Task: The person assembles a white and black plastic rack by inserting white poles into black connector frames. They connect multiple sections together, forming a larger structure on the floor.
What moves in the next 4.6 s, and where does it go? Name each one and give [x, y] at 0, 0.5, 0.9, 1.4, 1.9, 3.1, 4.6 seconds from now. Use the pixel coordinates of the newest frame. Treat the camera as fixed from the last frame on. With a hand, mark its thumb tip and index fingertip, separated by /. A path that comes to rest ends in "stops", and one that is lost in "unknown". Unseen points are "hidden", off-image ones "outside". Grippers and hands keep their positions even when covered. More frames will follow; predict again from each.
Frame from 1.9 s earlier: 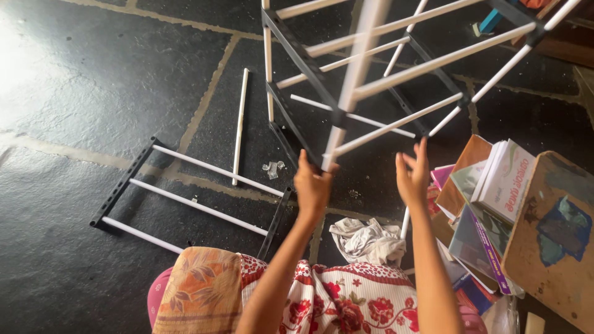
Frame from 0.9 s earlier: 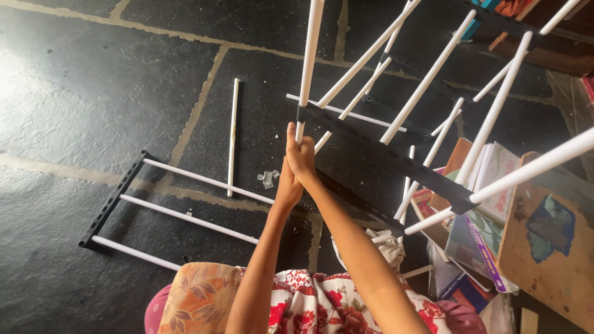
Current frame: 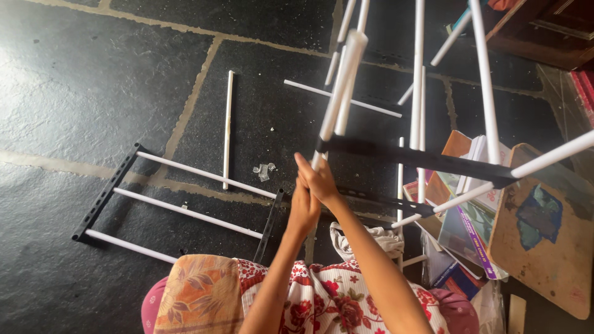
three-rail rack section with upright poles: [418, 70] [425, 89] [425, 84] [421, 86] [423, 86] [423, 84] [428, 81]
black connector bar with short white pole: hidden [369, 235] [368, 233] [371, 231] [374, 229] stops
black connector bar with two short white poles: [362, 97] [355, 108] [354, 106] stops
left hand: [315, 185]/[314, 176] [346, 220]/[336, 201] [340, 216]/[334, 197] [334, 215]/[332, 202] [333, 219]/[334, 213] [333, 217]/[337, 215] [367, 179]/[360, 166]
right hand: [297, 157]/[310, 176] [329, 182]/[333, 210] [322, 184]/[332, 211] [318, 188]/[332, 212] [317, 190]/[334, 213] [319, 195]/[339, 215] [330, 187]/[324, 188]

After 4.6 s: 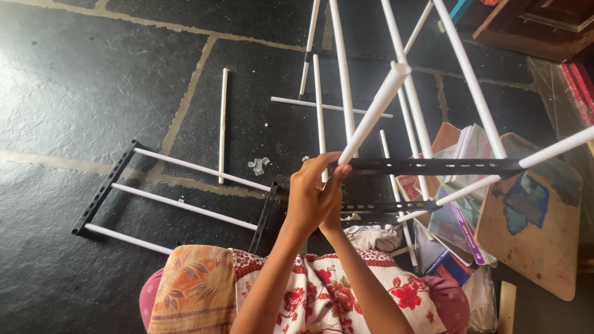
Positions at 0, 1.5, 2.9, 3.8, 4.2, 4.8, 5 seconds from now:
three-rail rack section with upright poles: [407, 74] [415, 83] [365, 70] [356, 64] [351, 68] stops
two-rail rack section with black ends: [366, 137] [368, 134] [330, 157] [321, 148] [321, 155] stops
black connector bar with two short white poles: [334, 98] [338, 101] [273, 116] [267, 117] [265, 127] [259, 131] [261, 130]
left hand: [350, 168]/[343, 157] [330, 217]/[331, 202] [370, 240]/[348, 209] [223, 100]/[220, 104] [222, 108]/[218, 112] [215, 118]/[215, 111] [216, 115]/[213, 113]
right hand: [319, 181]/[314, 183] [352, 177]/[343, 169] [437, 194]/[407, 187] [462, 199]/[424, 193] [469, 197]/[430, 193] [471, 193]/[430, 192] [473, 193]/[433, 188]

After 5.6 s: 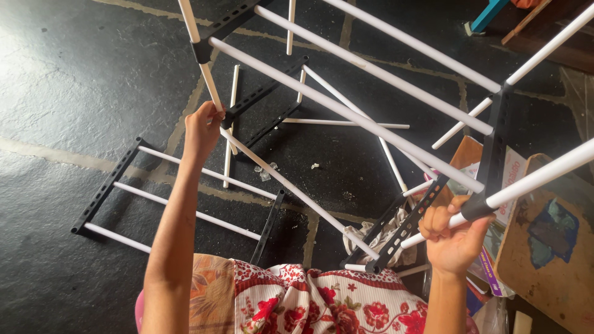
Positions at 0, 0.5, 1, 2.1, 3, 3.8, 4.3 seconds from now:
three-rail rack section with upright poles: [371, 69] [369, 57] [375, 52] [107, 129] [69, 189] [72, 169] [83, 171]
black connector bar with two short white poles: [269, 129] [262, 118] stops
left hand: [223, 112]/[223, 105] [221, 103]/[207, 109] [207, 100]/[201, 98] [27, 245]/outside [24, 293]/outside [33, 281]/[4, 287] [38, 275]/[13, 277]
right hand: [498, 219]/[451, 212] [504, 211]/[453, 205] [512, 201]/[460, 196] [287, 185]/[262, 202] [230, 222]/[215, 240] [229, 172]/[219, 194] [231, 182]/[217, 192]

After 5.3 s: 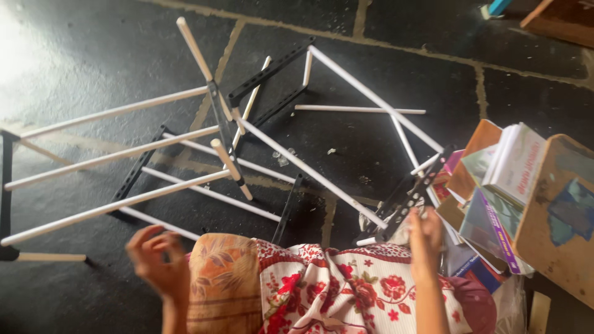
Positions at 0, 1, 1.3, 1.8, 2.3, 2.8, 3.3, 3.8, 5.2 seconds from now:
two-rail rack section with black ends: [342, 135] [350, 127] [353, 128] [337, 125] [341, 126] [340, 126] [340, 119] [330, 113] [336, 121]
black connector bar with short white pole: [385, 206] [401, 209] hidden hidden hidden hidden hidden hidden [334, 222]
black connector bar with two short white poles: [277, 109] [277, 121] [279, 124] [268, 121] [270, 119] [266, 117] [269, 109] [265, 105] [320, 83]
left hand: [171, 231]/[156, 229] [347, 226]/[346, 223] [455, 229]/[443, 180] [417, 209]/[413, 207] [425, 210]/[423, 208] [408, 209]/[406, 208] [412, 203]/[407, 200] [395, 200]/[392, 198] [401, 198]/[390, 183]
right hand: [414, 210]/[422, 204] [444, 183]/[432, 184] [409, 224]/[406, 220] [378, 204]/[391, 199] [384, 205]/[387, 198] [387, 213]/[387, 205] [388, 209]/[384, 201] [388, 212]/[372, 202] [387, 194]/[385, 184]

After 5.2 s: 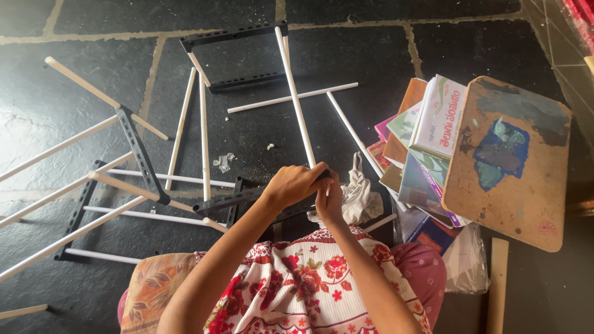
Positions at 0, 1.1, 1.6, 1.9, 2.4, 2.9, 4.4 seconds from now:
two-rail rack section with black ends: [251, 121] [250, 122] [255, 121] [256, 119] [252, 119] [275, 111] [274, 168]
black connector bar with short white pole: [278, 219] [279, 226] [285, 232] [283, 234] [280, 233] [272, 227] [233, 210]
black connector bar with two short white poles: [249, 81] [254, 80] [260, 79] [264, 77] [264, 80] [322, 71] [362, 160]
short white pole: hidden hidden hidden hidden hidden [317, 183] [303, 168]
left hand: [330, 183]/[320, 170] [320, 183]/[307, 177] [329, 193]/[310, 183] [327, 196]/[308, 184] [325, 193]/[305, 179] [311, 216]/[289, 203] [259, 210]/[260, 200]
right hand: [323, 180]/[323, 170] [313, 182]/[312, 185] [321, 189]/[314, 190] [319, 191]/[311, 190] [319, 191]/[313, 189] [330, 176]/[324, 169] [361, 202]/[360, 194]

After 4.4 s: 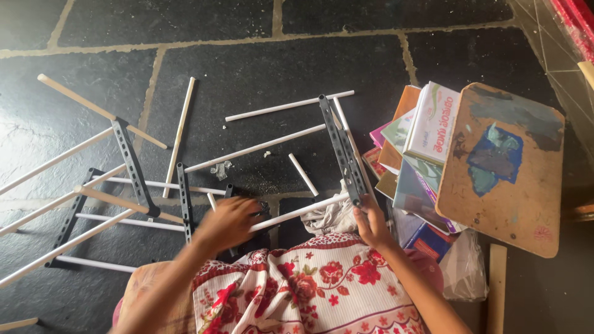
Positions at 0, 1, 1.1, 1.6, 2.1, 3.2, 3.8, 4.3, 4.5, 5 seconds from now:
two-rail rack section with black ends: [269, 176] [258, 188] [260, 191] [258, 194] [260, 190] [258, 193] [253, 173] [170, 154] [168, 157] [179, 172]
black connector bar with two short white poles: [357, 167] [349, 180] [350, 178] [352, 192] [351, 192] [353, 199] [343, 186] [353, 176] stops
left hand: [255, 218]/[256, 208] [326, 139]/[303, 139] [327, 124]/[300, 121] [325, 120]/[317, 118] [324, 115]/[315, 114] [349, 182]/[333, 168] [323, 151]/[312, 136] [105, 112]/[141, 84] [56, 110]/[110, 87] [100, 127]/[149, 124]
right hand: [357, 209]/[356, 200] [349, 136]/[343, 127] [333, 122]/[328, 111] [320, 125]/[314, 118] [322, 121]/[316, 113] [351, 231]/[345, 216] [355, 219]/[352, 216] [343, 227]/[343, 220] [342, 227]/[342, 221] [264, 137]/[269, 109]

